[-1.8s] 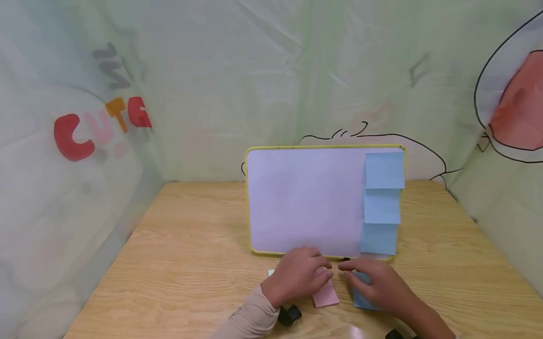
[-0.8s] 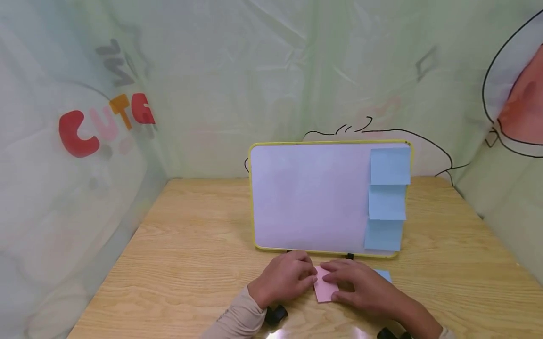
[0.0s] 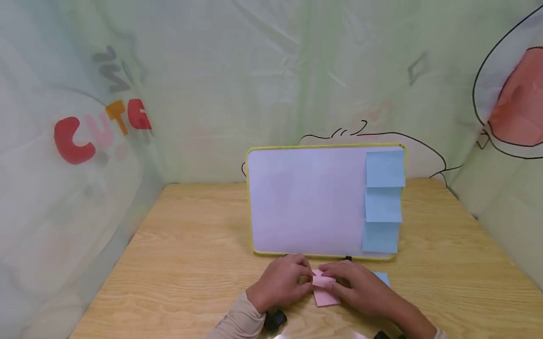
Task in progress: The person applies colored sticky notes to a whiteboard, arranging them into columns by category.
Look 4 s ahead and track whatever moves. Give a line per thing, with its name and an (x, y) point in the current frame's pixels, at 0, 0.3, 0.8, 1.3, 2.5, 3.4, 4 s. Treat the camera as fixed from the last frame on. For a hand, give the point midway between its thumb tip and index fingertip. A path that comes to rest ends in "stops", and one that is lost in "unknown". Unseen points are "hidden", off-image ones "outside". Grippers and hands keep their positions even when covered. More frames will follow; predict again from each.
pink sticky note: (324, 281) (323, 280) (323, 273) (321, 269) (323, 266) (326, 261) (331, 249)
right hand: (333, 278) (329, 281) (329, 275) (331, 271) (341, 265) (348, 260) (351, 252)

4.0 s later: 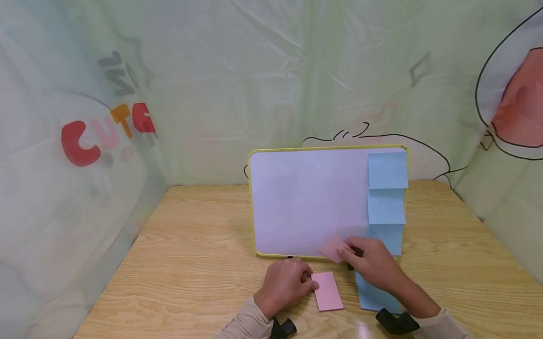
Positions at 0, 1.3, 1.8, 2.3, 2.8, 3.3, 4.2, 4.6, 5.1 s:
pink sticky note: (333, 250) (342, 197) (344, 176) (341, 175) (338, 176) (338, 171) stops
left hand: (327, 280) (327, 270) (335, 223) (345, 175) (348, 176) (349, 172) (347, 170) (346, 173) (341, 180)
right hand: (354, 254) (362, 199) (362, 180) (360, 180) (354, 183) (352, 180) stops

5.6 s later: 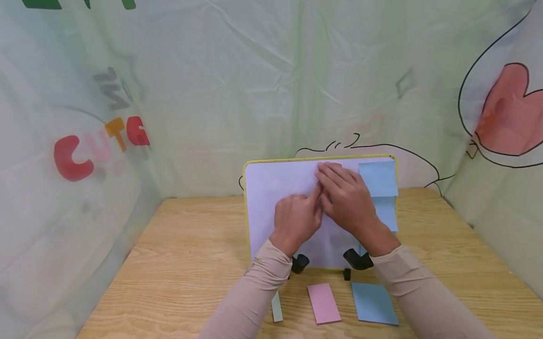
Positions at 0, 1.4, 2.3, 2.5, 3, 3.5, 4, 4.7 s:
left hand: (332, 191) (329, 195) (330, 196) (330, 196) (329, 195) (329, 197) (328, 215) (327, 268)
right hand: (332, 179) (355, 174) (350, 175) (356, 175) (334, 176) (355, 178) (350, 204) (333, 266)

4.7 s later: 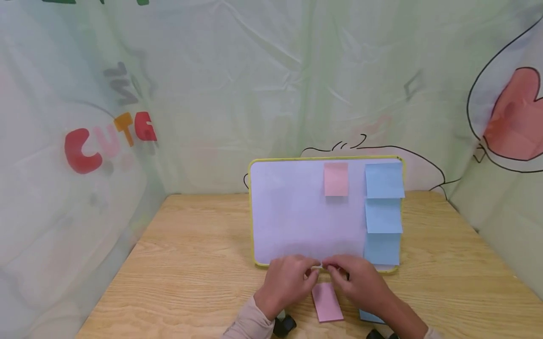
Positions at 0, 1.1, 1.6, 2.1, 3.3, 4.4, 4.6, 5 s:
pink sticky note: (327, 301) (327, 301) (322, 293) (324, 290) (322, 289) (327, 281) (328, 281) (330, 276)
left hand: (331, 267) (330, 291) (326, 291) (330, 293) (329, 290) stops
right hand: (337, 266) (334, 302) (338, 298) (335, 292) (330, 291) (345, 277) (346, 278) (348, 274)

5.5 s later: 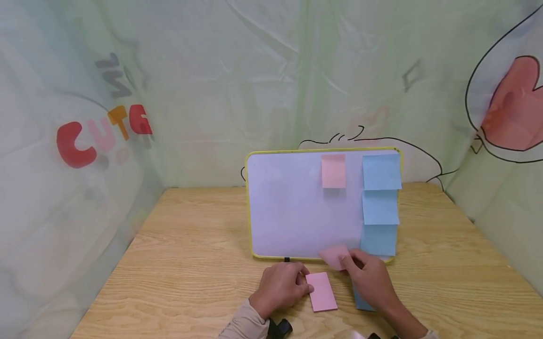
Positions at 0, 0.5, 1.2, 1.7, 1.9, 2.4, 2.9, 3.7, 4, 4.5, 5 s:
pink sticky note: (335, 257) (335, 252) (330, 229) (334, 217) (332, 212) (334, 206) stops
left hand: (323, 281) (324, 279) (336, 232) (346, 220) (348, 217) (347, 211) (344, 208) (342, 210) stops
right hand: (351, 256) (351, 251) (349, 234) (348, 225) (347, 222) (353, 217) (349, 212) (350, 210) (349, 210) (348, 209) (343, 206)

